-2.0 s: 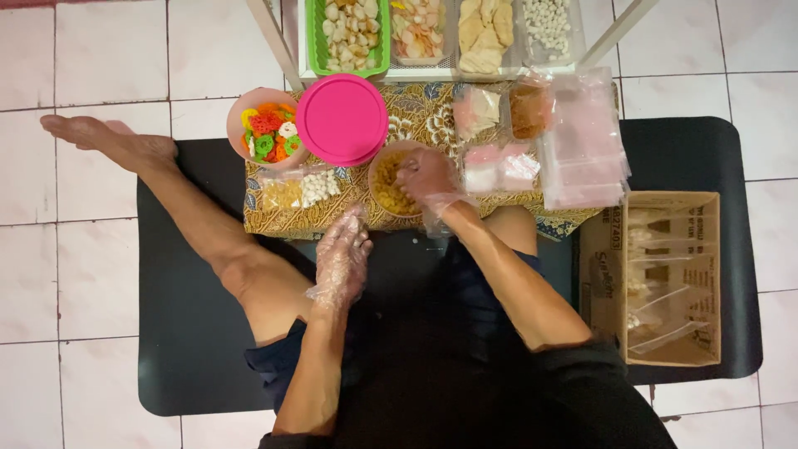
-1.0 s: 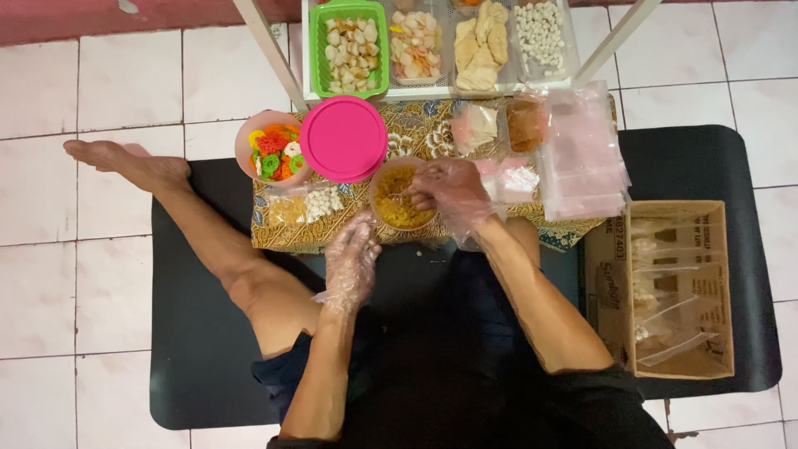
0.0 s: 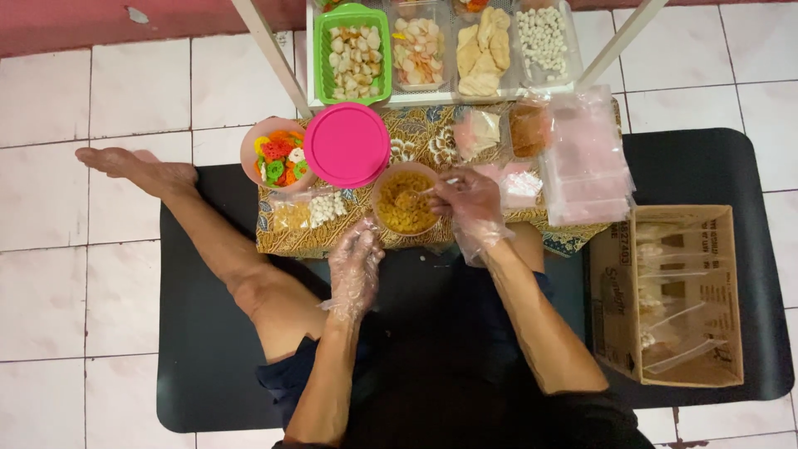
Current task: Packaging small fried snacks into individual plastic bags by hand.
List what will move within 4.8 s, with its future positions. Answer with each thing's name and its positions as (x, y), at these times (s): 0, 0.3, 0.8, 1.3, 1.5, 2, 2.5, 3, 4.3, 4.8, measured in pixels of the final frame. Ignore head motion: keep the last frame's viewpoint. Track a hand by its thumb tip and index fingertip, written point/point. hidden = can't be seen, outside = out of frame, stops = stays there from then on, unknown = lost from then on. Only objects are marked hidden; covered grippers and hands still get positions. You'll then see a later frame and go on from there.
small clear plastic snack bag: (367, 232) (370, 232) (374, 232) (378, 235) (382, 236) (394, 241) (392, 248) (396, 246) (366, 238) (363, 240)
small spoon: (421, 195) (424, 200) (427, 205) (419, 218) (409, 220) hidden hidden hidden hidden hidden
left hand: (369, 231)/(366, 218) (373, 234)/(371, 222) (378, 233)/(375, 222) (383, 238)/(380, 225) (385, 240)/(380, 225) (399, 247)/(388, 226) (410, 262)/(394, 232) (419, 260)/(401, 228) (386, 235)/(372, 217) (380, 238)/(367, 220)
right hand: (435, 184)/(437, 177) (438, 192)/(441, 186) (442, 192)/(448, 186) (422, 204)/(427, 197) (417, 207)/(423, 199) (411, 223)/(409, 217) (411, 229)/(416, 224) (408, 224)/(408, 215) (415, 181)/(409, 186) (412, 183)/(412, 181)

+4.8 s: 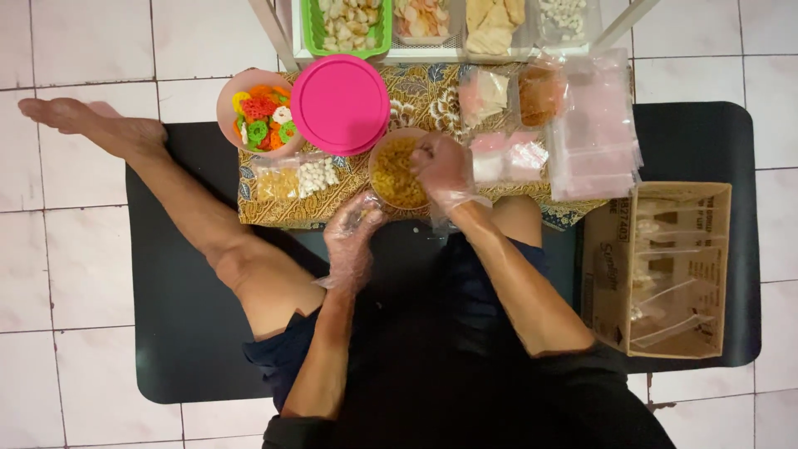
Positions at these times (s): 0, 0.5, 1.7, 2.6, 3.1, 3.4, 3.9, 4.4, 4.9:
left hand: (379, 214)/(364, 194) (378, 213)/(361, 193) (369, 219)/(354, 200) (368, 219)/(354, 201) (369, 219)/(354, 200) (369, 217)/(354, 198) (386, 216)/(366, 192) (355, 212)/(367, 188) (384, 225)/(356, 192)
right hand: (413, 154)/(412, 152) (417, 155)/(417, 153) (415, 142)/(412, 151) (395, 156)/(398, 160) (409, 159)/(410, 160) (415, 156)/(414, 155) (404, 162)/(404, 163) (392, 206)/(379, 205) (433, 135)/(426, 137)

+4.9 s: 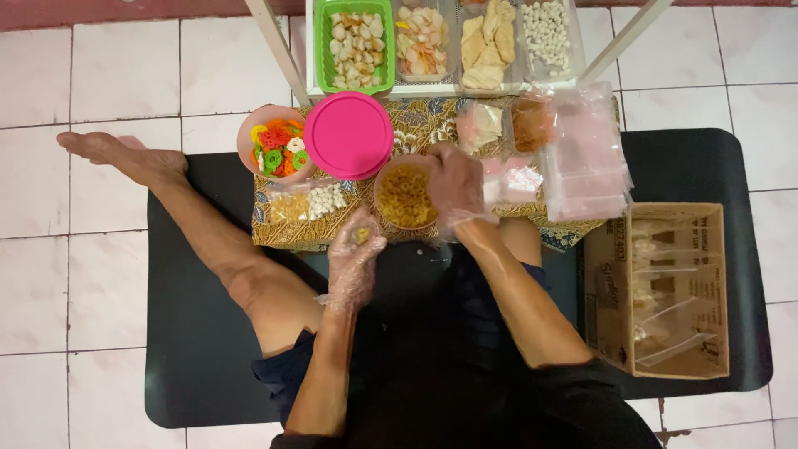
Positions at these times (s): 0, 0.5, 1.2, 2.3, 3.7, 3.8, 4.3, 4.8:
small spoon: hidden hidden hidden (400, 201) hidden hidden hidden (422, 186)
right hand: (431, 157)/(425, 159) (417, 172)/(412, 171) (409, 170)/(407, 171) (412, 179)/(410, 175) (413, 177)/(412, 172) (412, 170)/(411, 172) (416, 168)/(413, 168) (433, 174)/(433, 168)

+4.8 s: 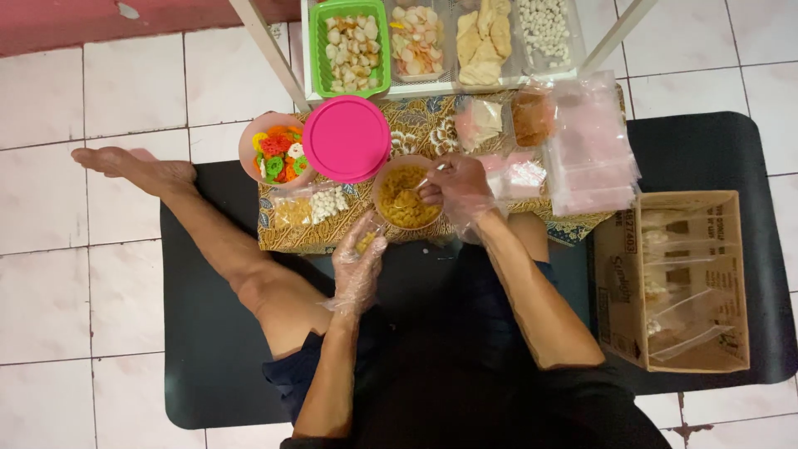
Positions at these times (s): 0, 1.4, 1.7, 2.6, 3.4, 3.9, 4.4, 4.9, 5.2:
small clear plastic snack bag: (367, 239) (378, 235) (372, 237) (366, 240) (360, 241) (378, 234) (384, 231) (396, 231) (403, 236)
small spoon: (420, 186) (400, 219) hidden hidden (408, 199) (399, 221) hidden hidden hidden
left hand: (388, 239)/(367, 212) (400, 241)/(382, 214) (355, 229)/(371, 211) (389, 245)/(370, 216) (383, 244)/(363, 218) (399, 239)/(378, 211) (383, 237)/(375, 212) (386, 235)/(385, 213) (396, 238)/(391, 213)
right hand: (431, 174)/(430, 167) (412, 189)/(412, 184) (401, 194)/(396, 195) (409, 176)/(409, 180) (411, 180)/(412, 177) (403, 200)/(402, 197) (439, 178)/(437, 181) (410, 235)/(408, 221) (408, 241)/(406, 233)

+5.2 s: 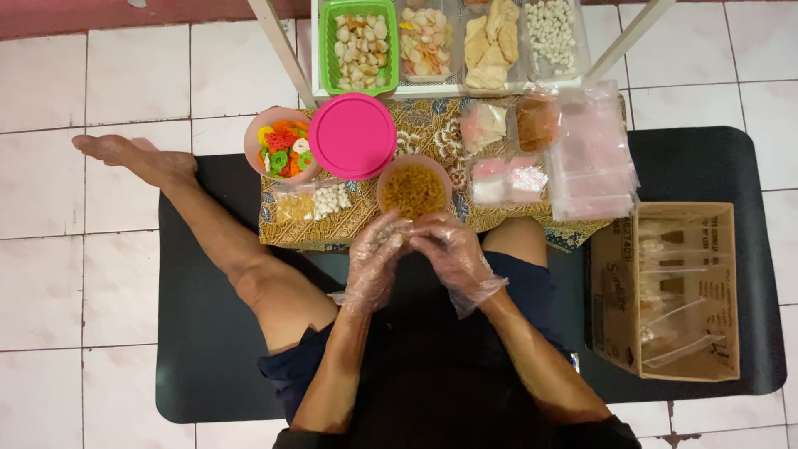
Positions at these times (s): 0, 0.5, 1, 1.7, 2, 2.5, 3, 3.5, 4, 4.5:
small clear plastic snack bag: (405, 234) (419, 228) (414, 236) (416, 241) (419, 244) (416, 248) (415, 240) (424, 247) (420, 252) (418, 251)
left hand: (399, 237)/(394, 212) (404, 242)/(399, 211) (415, 241)/(415, 225) (406, 243)/(411, 227) (407, 241)/(413, 229) (406, 241)/(411, 228) (415, 248)/(407, 226) (421, 250)/(415, 228) (412, 240)/(412, 235) (407, 236)/(406, 231)
right hand: (410, 240)/(409, 231) (437, 223)/(435, 214) (424, 239)/(420, 229) (421, 243)/(416, 232) (425, 244)/(418, 233) (424, 243)/(415, 230) (423, 244)/(421, 238) (428, 240)/(426, 226) (429, 243)/(434, 229) (413, 252)/(425, 234)

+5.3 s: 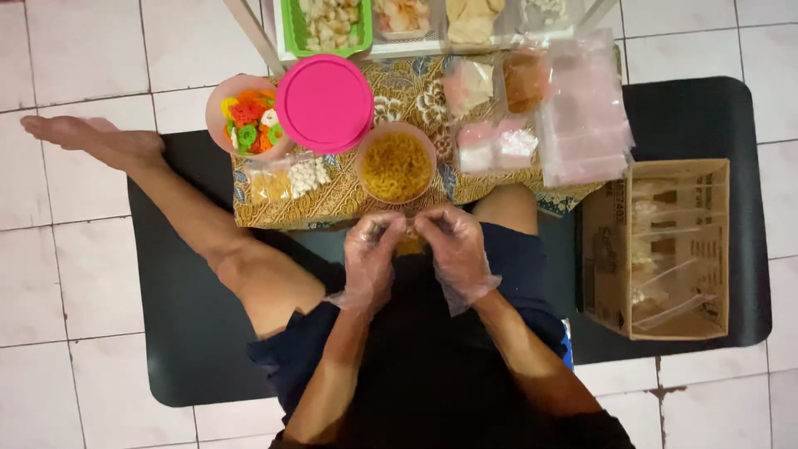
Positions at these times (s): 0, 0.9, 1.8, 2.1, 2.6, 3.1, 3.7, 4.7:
small clear plastic snack bag: (409, 239) (410, 248) (409, 250) (406, 246) (328, 213) (275, 181) (268, 187) (275, 181)
left hand: (400, 223)/(399, 218) (403, 234)/(388, 223) (402, 233)/(394, 217) (405, 236)/(389, 215) (339, 215)/(321, 212) (282, 180)/(278, 181) (296, 202)/(274, 193) (349, 225)/(326, 206)
right hand: (416, 219)/(415, 219) (415, 231)/(412, 233) (422, 223)/(415, 232) (414, 224)/(413, 235) (431, 226)/(428, 219) (473, 227)/(476, 227) (468, 230)/(472, 227) (499, 181)/(503, 181)

